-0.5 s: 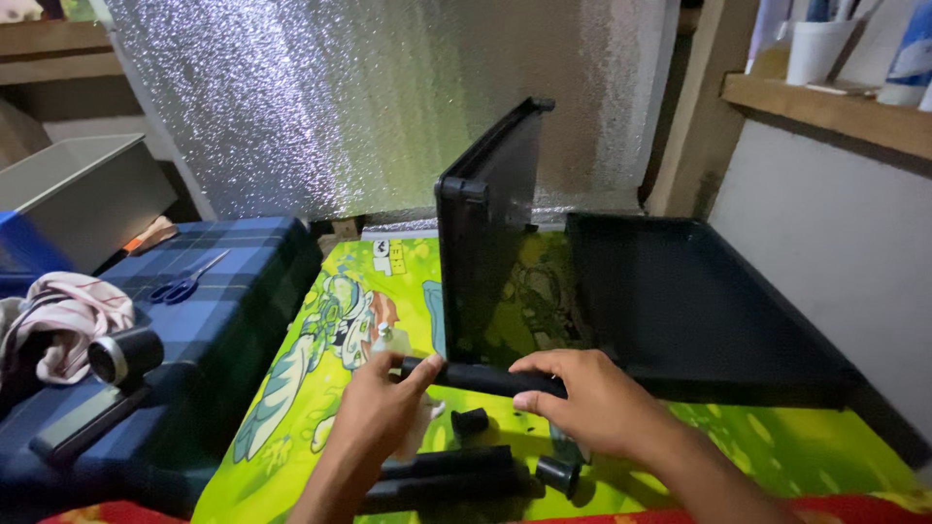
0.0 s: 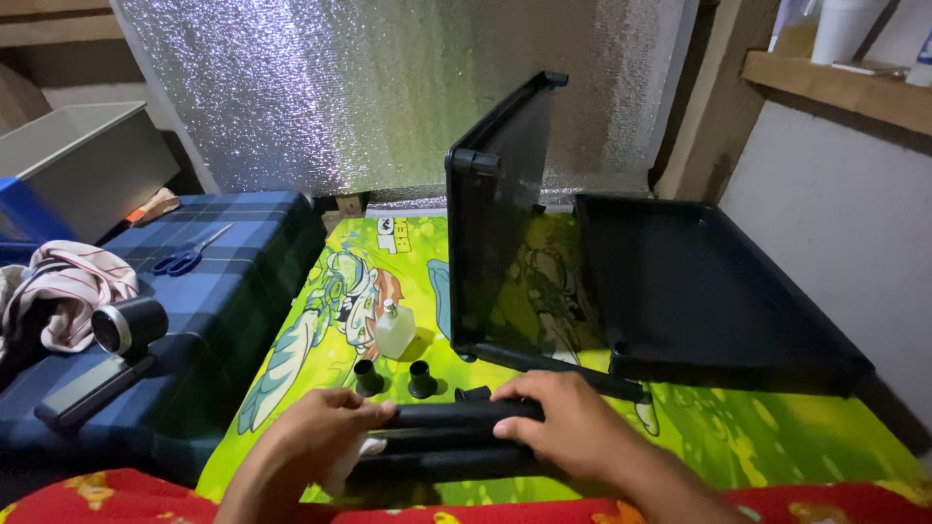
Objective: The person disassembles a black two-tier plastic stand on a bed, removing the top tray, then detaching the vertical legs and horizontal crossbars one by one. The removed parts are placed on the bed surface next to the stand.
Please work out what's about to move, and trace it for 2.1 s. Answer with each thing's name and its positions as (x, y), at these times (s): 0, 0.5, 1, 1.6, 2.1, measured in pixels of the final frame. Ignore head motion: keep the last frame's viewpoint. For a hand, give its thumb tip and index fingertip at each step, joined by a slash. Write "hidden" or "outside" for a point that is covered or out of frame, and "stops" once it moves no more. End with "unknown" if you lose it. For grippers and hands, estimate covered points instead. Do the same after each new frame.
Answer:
black plastic tube: (451, 415) (439, 418) (432, 425) (432, 403) (425, 400)
black plastic tube: (441, 440) (441, 440) (441, 440) (434, 422) (433, 419)
black plastic tube: (441, 466) (441, 466) (441, 466) (434, 451) (439, 446)
left hand: (389, 429)/(379, 424) (379, 425)/(364, 422) (353, 449)/(329, 432) (356, 405)/(343, 411) (353, 404)/(322, 410)
right hand: (500, 432)/(497, 398) (480, 432)/(486, 394) (480, 516)/(493, 382) (483, 445)/(498, 387) (546, 451)/(548, 400)

